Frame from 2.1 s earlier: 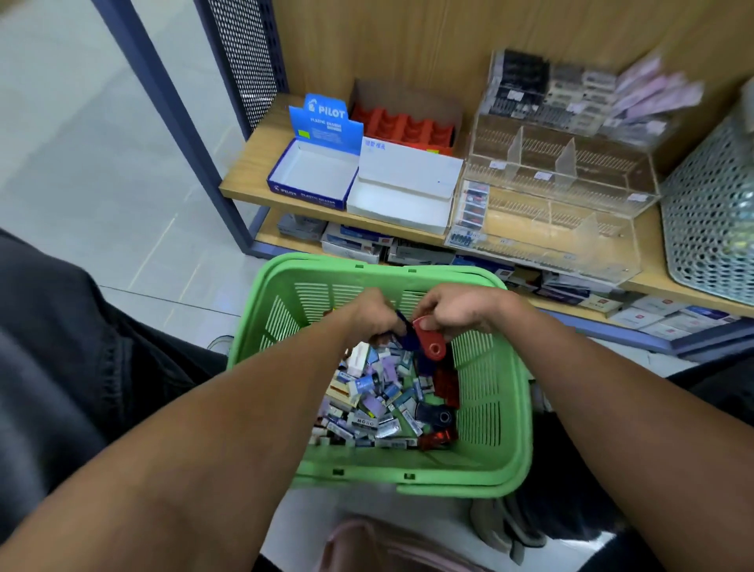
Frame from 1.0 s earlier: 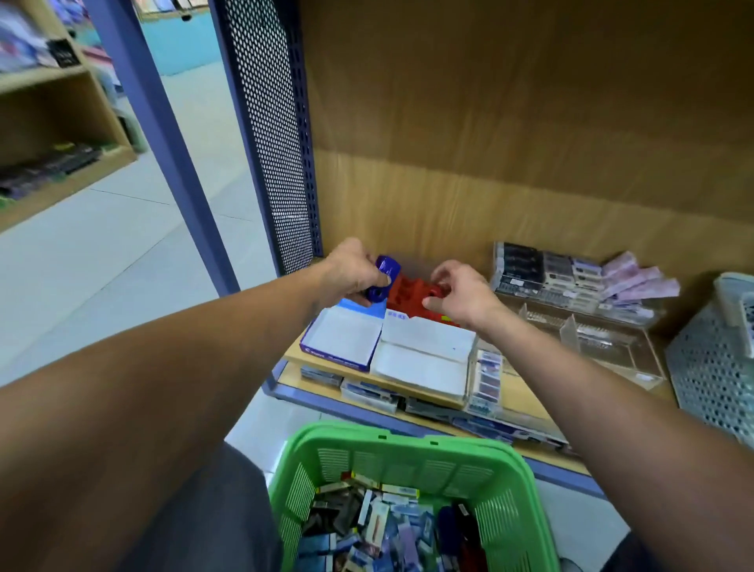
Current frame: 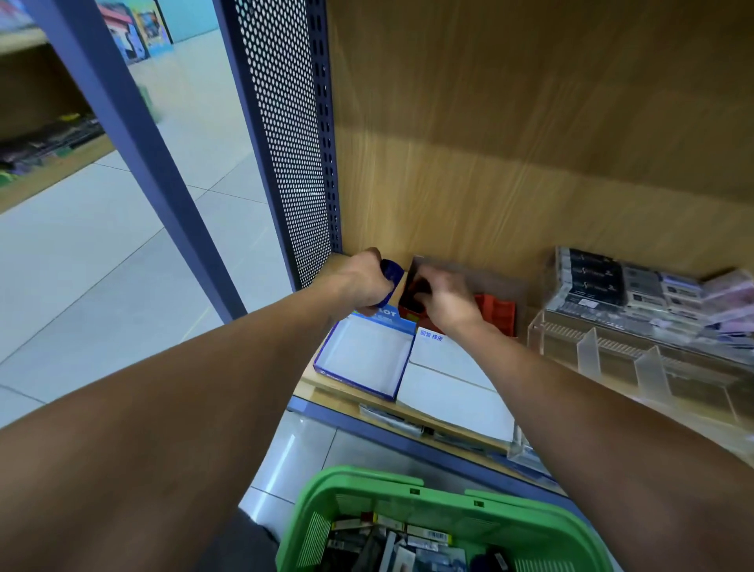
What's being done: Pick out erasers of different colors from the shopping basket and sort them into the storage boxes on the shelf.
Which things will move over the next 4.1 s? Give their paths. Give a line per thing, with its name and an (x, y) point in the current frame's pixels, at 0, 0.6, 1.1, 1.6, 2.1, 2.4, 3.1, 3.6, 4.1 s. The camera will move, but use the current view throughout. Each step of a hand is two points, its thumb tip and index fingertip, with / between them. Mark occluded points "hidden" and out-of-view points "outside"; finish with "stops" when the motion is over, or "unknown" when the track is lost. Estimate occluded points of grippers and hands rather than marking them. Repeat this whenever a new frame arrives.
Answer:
blue oval eraser: (389, 278) (403, 271) (426, 244) (452, 290) (443, 305) stops
black oval eraser: (503, 570) (503, 570) (503, 570) (503, 570) (503, 570) (503, 570) (503, 570) (489, 569) (477, 568)
left hand: (386, 284)/(385, 278) (408, 273)/(399, 267) (434, 254)/(415, 251) (403, 286)/(415, 284) (407, 297)/(408, 301) (409, 288)/(412, 291) (457, 528)/(460, 543) outside outside
right hand: (424, 300)/(416, 285) (424, 294)/(407, 284) (423, 270)/(420, 251) (455, 295)/(459, 274) (454, 303)/(443, 292) (461, 302)/(449, 278) outside outside/(490, 548) outside/(470, 556)

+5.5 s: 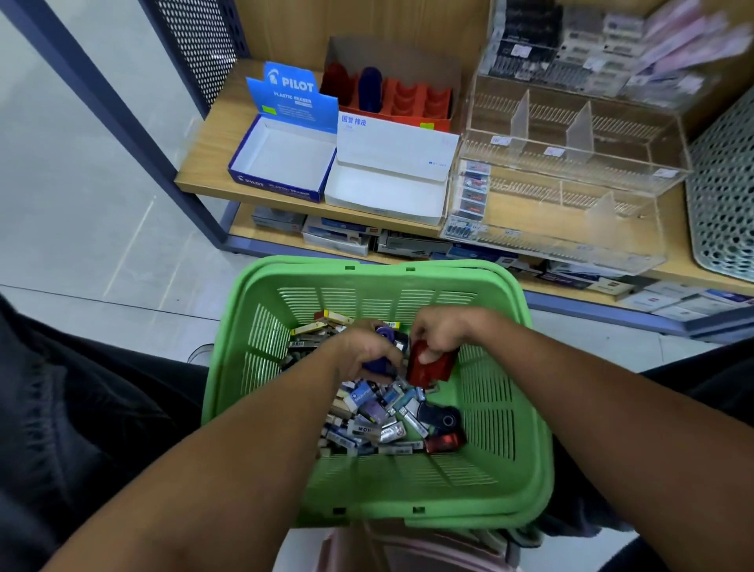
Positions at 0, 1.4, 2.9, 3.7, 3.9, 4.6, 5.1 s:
red oval eraser: (429, 364) (362, 1) hidden (406, 91) (403, 96) stops
blue oval eraser: (382, 351) (328, 12) (332, 20) (343, 22) (341, 26) (339, 16) (370, 26)
black oval eraser: (398, 344) (332, 27) (342, 37) (368, 32) (373, 36) (397, 35) (431, 84)
left hand: (404, 370)/(396, 338) (316, 49)/(319, 29) (328, 66)/(336, 40) (361, 65)/(363, 42) (358, 66)/(364, 43) (350, 31)/(350, 19) (371, 43)/(376, 26)
right hand: (423, 358)/(415, 345) outside (361, 38)/(403, 30) (407, 90)/(399, 72) (417, 57)/(394, 26) (406, 25)/(409, 9) (446, 60)/(440, 46)

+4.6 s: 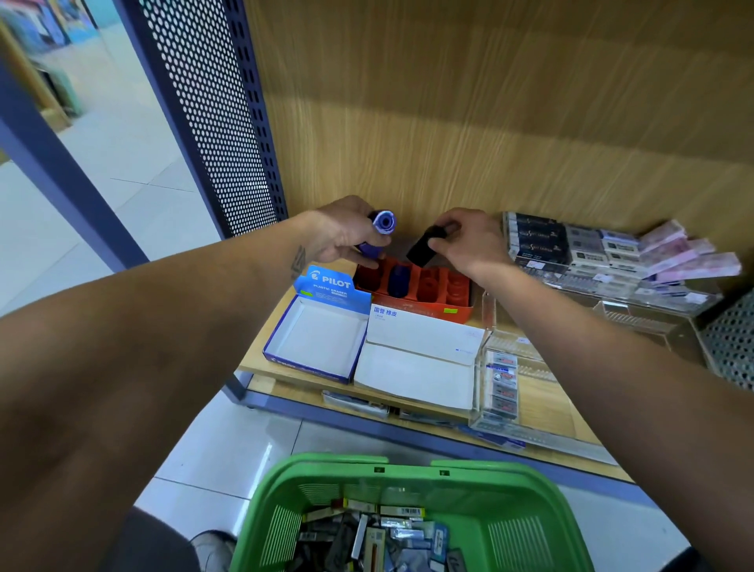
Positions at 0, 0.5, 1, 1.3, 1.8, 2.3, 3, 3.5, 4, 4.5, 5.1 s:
blue oval eraser: (377, 232) (403, 241) (409, 246) (411, 241) (413, 257) (404, 267) stops
black oval eraser: (425, 245) (456, 281) (459, 292) stops
black oval eraser: hidden hidden hidden hidden hidden hidden outside outside outside outside (484, 449)
red oval eraser: hidden hidden hidden hidden hidden hidden outside outside outside outside (467, 494)
left hand: (387, 246)/(386, 234) (405, 256)/(408, 241) (397, 267)/(405, 248) (402, 262)/(403, 243) (371, 267)/(401, 272) (365, 275)/(388, 281) (413, 426)/(421, 436) outside outside outside (461, 433)/(460, 440)
right hand: (434, 240)/(436, 227) (468, 265)/(462, 252) (463, 285)/(457, 268) (417, 241)/(417, 220) (415, 265)/(415, 251) (426, 261)/(401, 254) (455, 439)/(438, 459) outside outside outside (453, 471)/(443, 438)

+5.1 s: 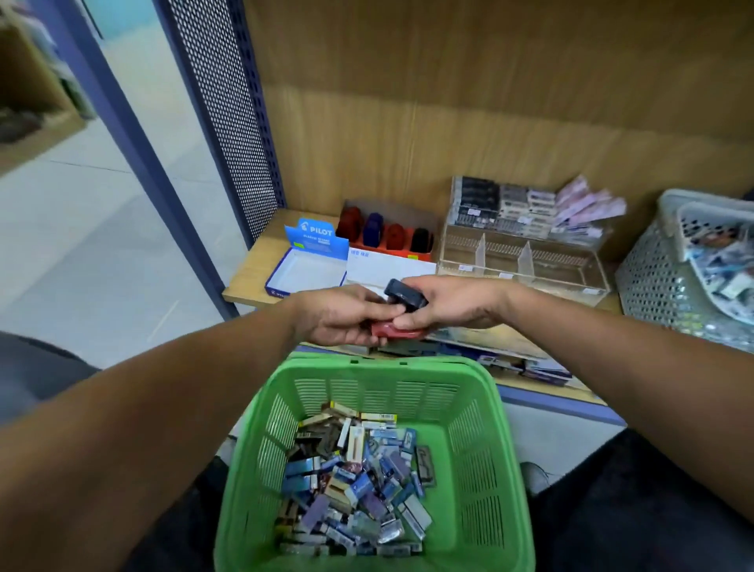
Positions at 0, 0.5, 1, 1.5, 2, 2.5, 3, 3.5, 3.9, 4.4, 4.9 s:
black oval eraser: (405, 295) (414, 199) (420, 211) (418, 224) stops
red oval eraser: (398, 329) (371, 228) (376, 215) (371, 214) (371, 212) (400, 196) (398, 223) stops
blue oval eraser: hidden (389, 219) (384, 203) (376, 201) (374, 196) (349, 182) (358, 192) (371, 196) (382, 204) (377, 211) (376, 212)
left hand: (403, 310)/(405, 320) (378, 215)/(381, 217) (376, 203)/(378, 206) (369, 202)/(369, 203) (369, 200)/(366, 201) (347, 182)/(344, 184) (355, 190)/(353, 191) (363, 201)/(355, 195) (348, 238)/(370, 233) (348, 238)/(367, 233) (323, 234)/(333, 229)
right hand: (395, 328)/(391, 314) (405, 219)/(416, 222) (430, 205)/(425, 192) (431, 209)/(420, 212) (409, 210)/(407, 209) (400, 195)/(404, 187) (414, 221)/(400, 216) (382, 192)/(385, 183) (388, 201)/(389, 191) (384, 209)/(384, 205) (385, 210)/(382, 208)

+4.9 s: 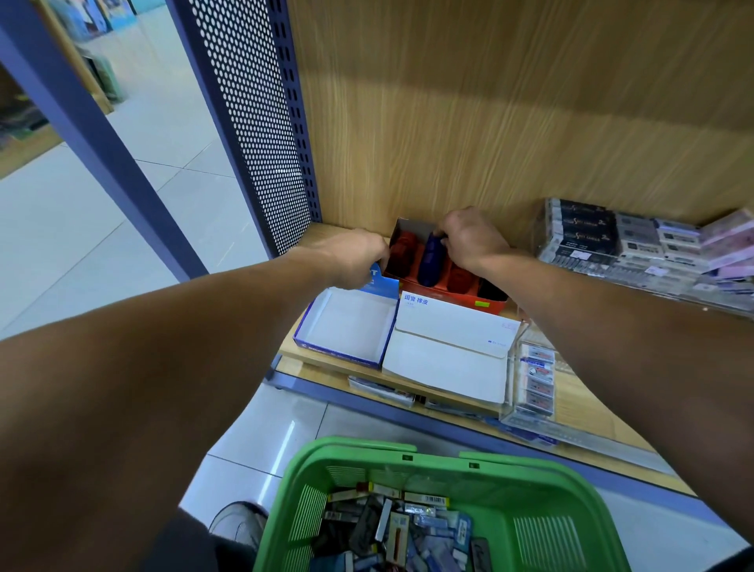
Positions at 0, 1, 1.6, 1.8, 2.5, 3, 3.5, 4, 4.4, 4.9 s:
handful of small sleeved erasers: hidden hidden hidden hidden (432, 529) hidden hidden hidden (409, 563) (405, 557)
left hand: (369, 273)/(381, 264) (383, 464)/(389, 475) (412, 570)/(415, 545) (418, 571)/(429, 540) outside/(443, 518) (414, 547)/(414, 534) (407, 557)/(409, 542) (408, 561)/(412, 552) (410, 558)/(416, 549) (406, 539)/(407, 526)
right hand: (448, 240)/(443, 236) (431, 450)/(414, 468) (467, 567)/(481, 556) (463, 565)/(482, 554) (439, 536)/(439, 519) outside/(446, 521) outside/(444, 554) outside/(431, 548) outside/(422, 535) (423, 566)/(420, 542)

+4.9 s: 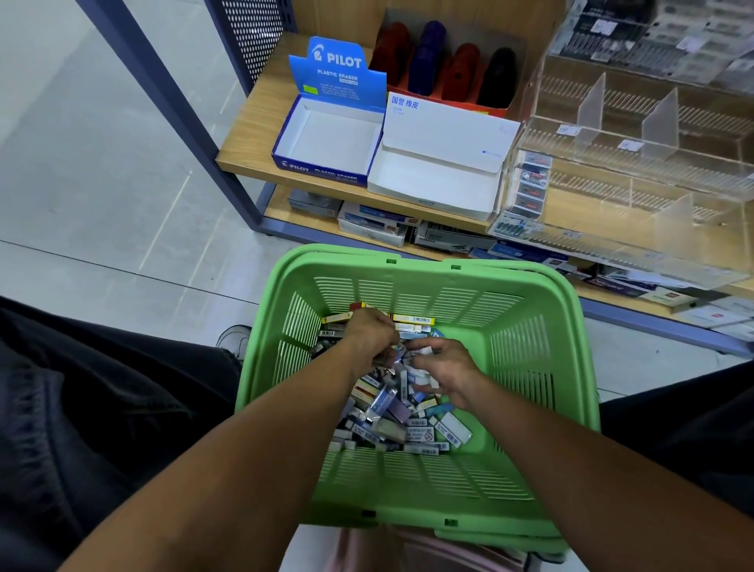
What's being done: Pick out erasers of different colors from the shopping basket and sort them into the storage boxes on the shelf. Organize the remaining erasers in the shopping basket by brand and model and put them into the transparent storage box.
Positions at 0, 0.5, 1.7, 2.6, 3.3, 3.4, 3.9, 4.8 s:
handful of small sleeved erasers: (392, 356) (407, 359) (406, 346) (502, 118) (561, 153) (568, 171) (603, 189) (606, 180)
purple and white eraser: hidden (425, 342) (452, 319) (591, 93) (699, 167) (739, 177) (701, 226) hidden
left hand: (393, 344)/(395, 334) (413, 313)/(424, 349) (434, 332)/(431, 334) (548, 104)/(541, 101) (610, 148)/(593, 138) (615, 164)/(597, 155) (660, 182)/(634, 176) (638, 163)/(633, 156)
right hand: (409, 364)/(407, 348) (412, 369)/(405, 328) (458, 330)/(446, 304) (581, 131)/(618, 85) (715, 190)/(717, 163) (749, 197)/(746, 175) outside/(730, 210) (650, 150)/(653, 157)

